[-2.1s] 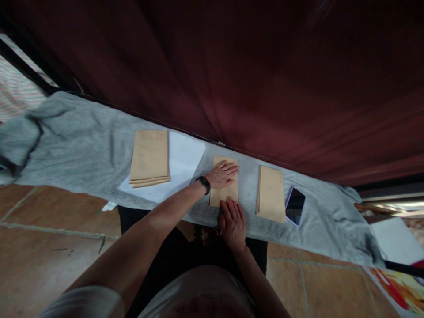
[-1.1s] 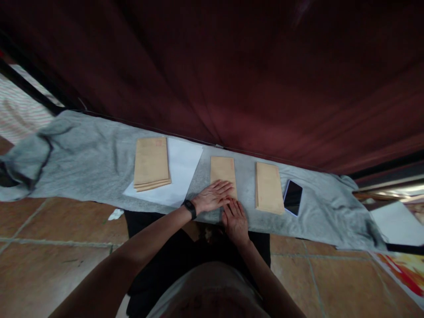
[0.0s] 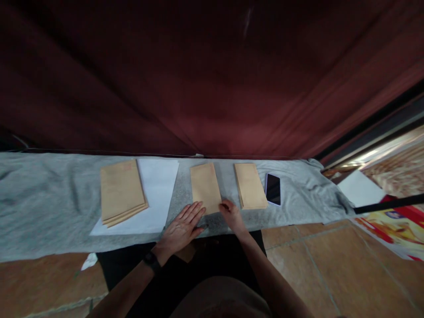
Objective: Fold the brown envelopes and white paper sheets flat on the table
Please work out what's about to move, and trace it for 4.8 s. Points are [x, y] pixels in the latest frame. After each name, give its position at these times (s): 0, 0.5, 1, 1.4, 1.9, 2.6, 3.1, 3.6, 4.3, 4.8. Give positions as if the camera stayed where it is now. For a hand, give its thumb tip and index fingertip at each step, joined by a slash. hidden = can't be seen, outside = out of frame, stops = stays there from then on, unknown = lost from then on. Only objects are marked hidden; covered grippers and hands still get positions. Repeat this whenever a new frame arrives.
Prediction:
brown envelope: [206, 188] [224, 181] [251, 185] stops
left hand: [203, 229]/[206, 211] [199, 225]/[201, 206] [202, 227]/[204, 209] [201, 226]/[204, 210] [202, 226]/[204, 210] [200, 224]/[202, 209] [169, 212]/[160, 200] [150, 212]/[151, 210] [148, 210]/[147, 206] [149, 211]/[149, 211]
right hand: [220, 205]/[219, 207] [238, 197]/[237, 199] [265, 199]/[264, 200] [266, 200]/[267, 201] [262, 202]/[267, 200] [265, 204]/[268, 204] [224, 213]/[222, 208] [220, 215]/[217, 210] [178, 195]/[173, 198] [162, 189]/[159, 196]

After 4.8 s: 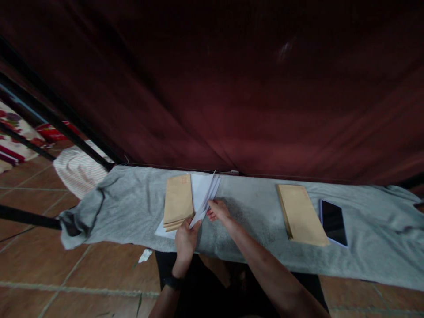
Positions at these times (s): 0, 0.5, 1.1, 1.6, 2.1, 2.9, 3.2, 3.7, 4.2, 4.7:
white paper sheet: hidden [205, 209] [212, 208] [231, 207] [237, 210] [246, 216] [245, 215] [245, 213] stops
left hand: [198, 220]/[197, 220] [198, 222]/[199, 218] [200, 222]/[200, 220] [199, 221]/[200, 217] [208, 227]/[212, 216] [212, 230]/[215, 217] [211, 232]/[215, 217] [232, 243]/[229, 222] [232, 248]/[231, 225] [230, 245]/[231, 227]
right hand: [208, 202]/[205, 208] [208, 205]/[206, 207] [217, 206]/[212, 209] [245, 212]/[242, 215] unknown

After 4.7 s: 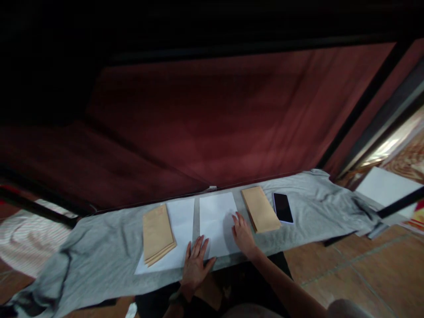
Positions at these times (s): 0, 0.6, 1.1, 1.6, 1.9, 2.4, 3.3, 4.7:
left hand: [211, 257]/[209, 241] [211, 257]/[209, 241] [211, 259]/[208, 241] [209, 250]/[209, 238] [223, 235]/[221, 222] [223, 224]/[222, 215] [214, 205]/[211, 197] [213, 244]/[206, 231]
right hand: [235, 228]/[232, 217] [229, 245]/[225, 234] [228, 246]/[225, 234] [228, 246]/[225, 233] [228, 246]/[225, 234] [231, 227]/[226, 217] [219, 204]/[219, 196] [232, 243]/[232, 227]

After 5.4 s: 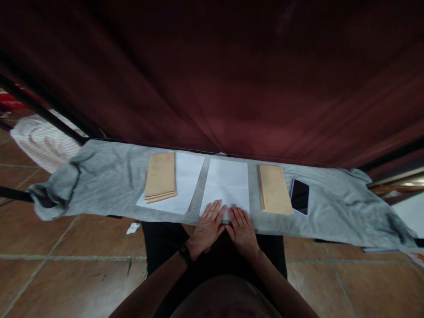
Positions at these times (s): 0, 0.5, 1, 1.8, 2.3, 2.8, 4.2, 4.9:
left hand: [224, 225]/[226, 208] [214, 220]/[216, 207] [209, 215]/[216, 212] [208, 203]/[208, 206] [207, 207]/[208, 209] [207, 194]/[206, 199] [209, 187]/[205, 188] [217, 187]/[216, 180]
right hand: [229, 226]/[229, 210] [243, 224]/[241, 210] [246, 222]/[241, 212] [254, 209]/[249, 209] [252, 210]/[248, 209] [247, 196]/[247, 198] [242, 188]/[245, 179] [228, 195]/[232, 184]

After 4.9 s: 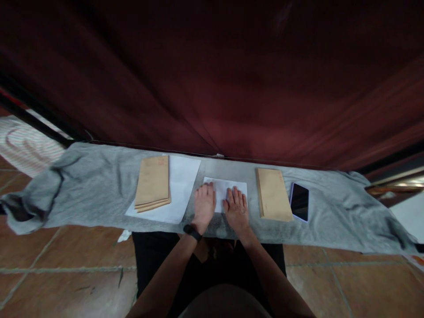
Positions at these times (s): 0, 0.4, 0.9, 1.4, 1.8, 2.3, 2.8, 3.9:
left hand: [214, 194]/[213, 186] [227, 198]/[226, 187] [217, 198]/[220, 186] [221, 198]/[220, 185] [222, 198]/[220, 186] [220, 198]/[220, 185] [216, 195]/[212, 183] [221, 198]/[219, 186]
right hand: [226, 202]/[229, 190] [229, 202]/[230, 190] [218, 193]/[219, 184] [230, 194]/[235, 183] [235, 196]/[240, 186] [227, 198]/[229, 187] [233, 199]/[238, 188] [234, 200]/[240, 188]

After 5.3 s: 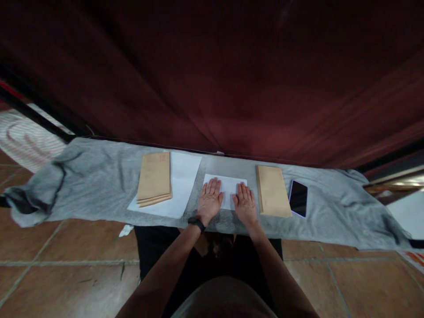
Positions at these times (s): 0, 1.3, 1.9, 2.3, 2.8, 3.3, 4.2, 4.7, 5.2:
right hand: [235, 197]/[239, 185] [226, 189]/[226, 180] [232, 192]/[237, 182] [234, 193]/[240, 183] [235, 193]/[240, 182] [234, 193]/[240, 182] [234, 193]/[240, 182] [229, 195]/[233, 183] [228, 203]/[230, 191]

